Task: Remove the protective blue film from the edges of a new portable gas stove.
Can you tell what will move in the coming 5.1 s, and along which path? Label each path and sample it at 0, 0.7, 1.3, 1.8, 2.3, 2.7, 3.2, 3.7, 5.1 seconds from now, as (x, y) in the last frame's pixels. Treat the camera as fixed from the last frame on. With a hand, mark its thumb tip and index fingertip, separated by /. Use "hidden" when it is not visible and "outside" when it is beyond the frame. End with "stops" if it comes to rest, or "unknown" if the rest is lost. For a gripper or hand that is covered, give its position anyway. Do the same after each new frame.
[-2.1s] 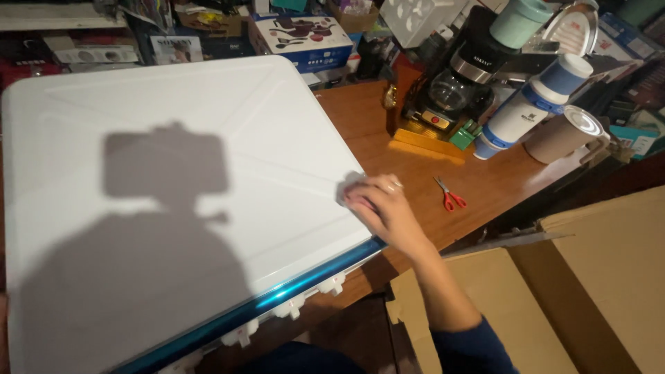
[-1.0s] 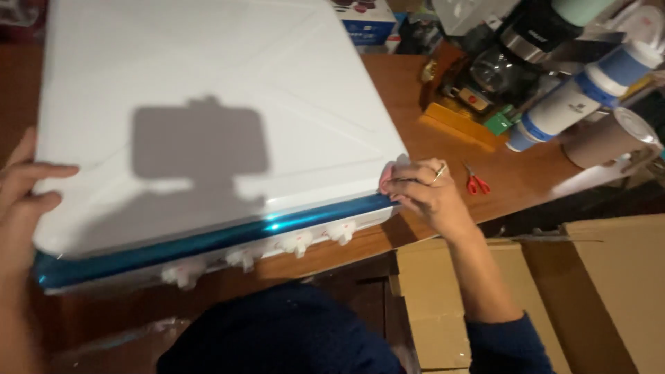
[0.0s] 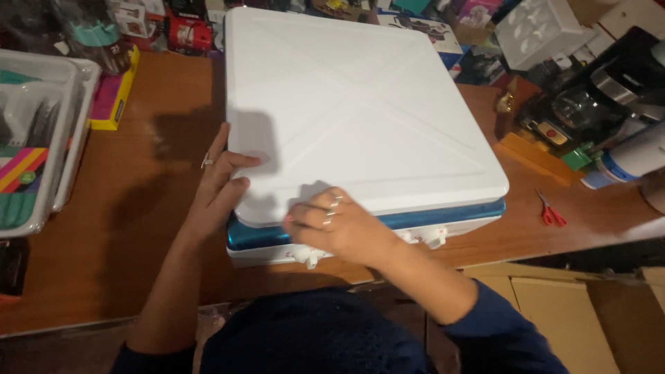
small pink cloth: (292, 220) (382, 215) (484, 209) (495, 204) (468, 208) (508, 204) (507, 207) (506, 208) (469, 210)
left hand: (246, 182)/(256, 162) (241, 190)/(255, 169) (224, 202)/(243, 178) (208, 202)/(229, 175) (214, 202)/(205, 158) (498, 243)/(481, 244) (469, 238)/(448, 238) (477, 206)/(454, 197) (528, 293)/(484, 284)
right hand: (288, 241)/(287, 232) (378, 215)/(378, 218) (479, 211)/(481, 208) (492, 202)/(493, 194) (468, 207)/(466, 203) (492, 195)/(500, 187) (491, 199)/(497, 192) (492, 200)/(501, 190) (472, 204)/(473, 215)

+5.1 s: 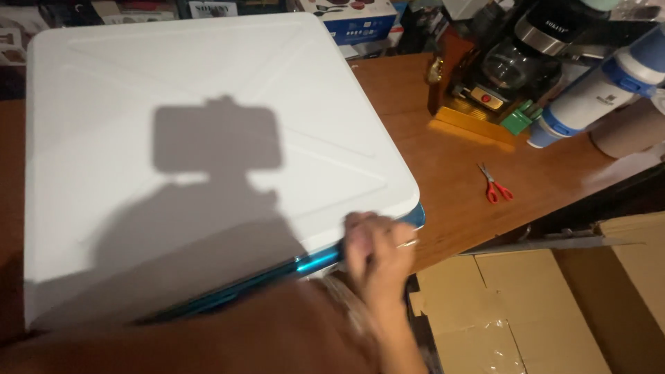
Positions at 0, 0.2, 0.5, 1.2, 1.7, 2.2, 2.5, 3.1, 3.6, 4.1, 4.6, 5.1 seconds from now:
small pink cloth: (359, 237) (344, 238) (369, 223) (349, 236) (373, 231) (370, 229) (364, 226) (403, 210) (389, 213) (415, 209) (413, 217) (358, 216)
right hand: (361, 228)/(365, 242) (342, 233)/(344, 225) (363, 216)/(367, 214) (363, 236)/(366, 243) (376, 227)/(380, 241) (374, 230)/(385, 236) (360, 221)/(359, 242) (400, 218)/(409, 214) (391, 215)/(386, 212) (409, 201)/(410, 196) (405, 209)/(407, 206) (349, 228)/(352, 218)

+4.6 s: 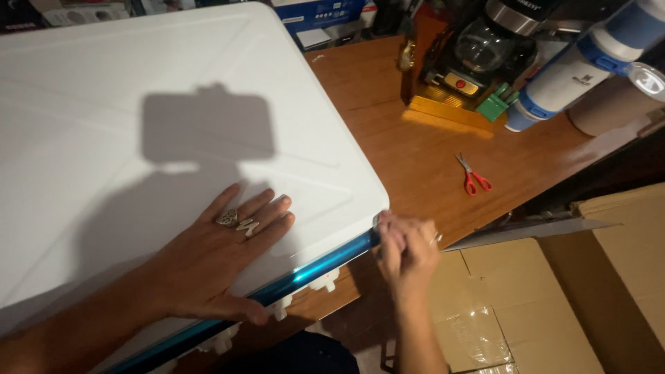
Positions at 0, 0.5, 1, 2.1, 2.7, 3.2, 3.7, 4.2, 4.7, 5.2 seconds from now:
small pink cloth: (390, 231) (329, 236) (269, 260) outside (213, 298) (99, 356) (110, 353) (128, 345) (158, 331) (170, 339)
left hand: (271, 325)/(290, 217) (205, 212)/(269, 177) (204, 211)/(228, 188) (77, 223)/(102, 196) (74, 228)/(97, 201) (76, 227)/(102, 197) (73, 229)/(95, 200) stops
right hand: (381, 222)/(383, 219) (320, 248)/(322, 239) (274, 287)/(255, 270) outside (207, 325)/(202, 315) outside/(87, 371) outside/(109, 366) outside/(122, 356) (140, 355)/(144, 342) (156, 325)/(152, 334)

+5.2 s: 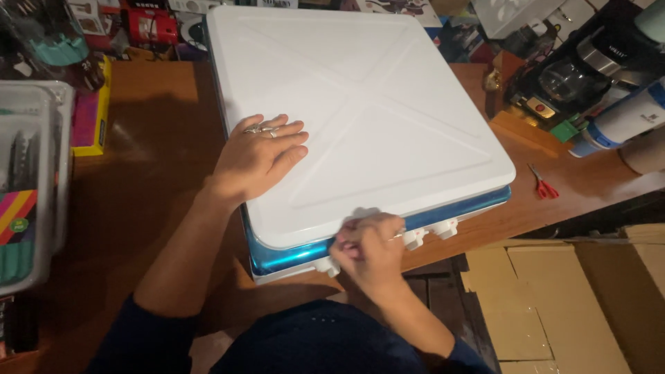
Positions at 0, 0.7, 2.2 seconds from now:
small pink cloth: (350, 245) (396, 227) hidden
left hand: (303, 153)/(309, 140) (285, 148)/(296, 138) (235, 183)/(239, 159)
right hand: (336, 236)/(342, 238) (381, 226)/(382, 224) (238, 110)/(248, 108)

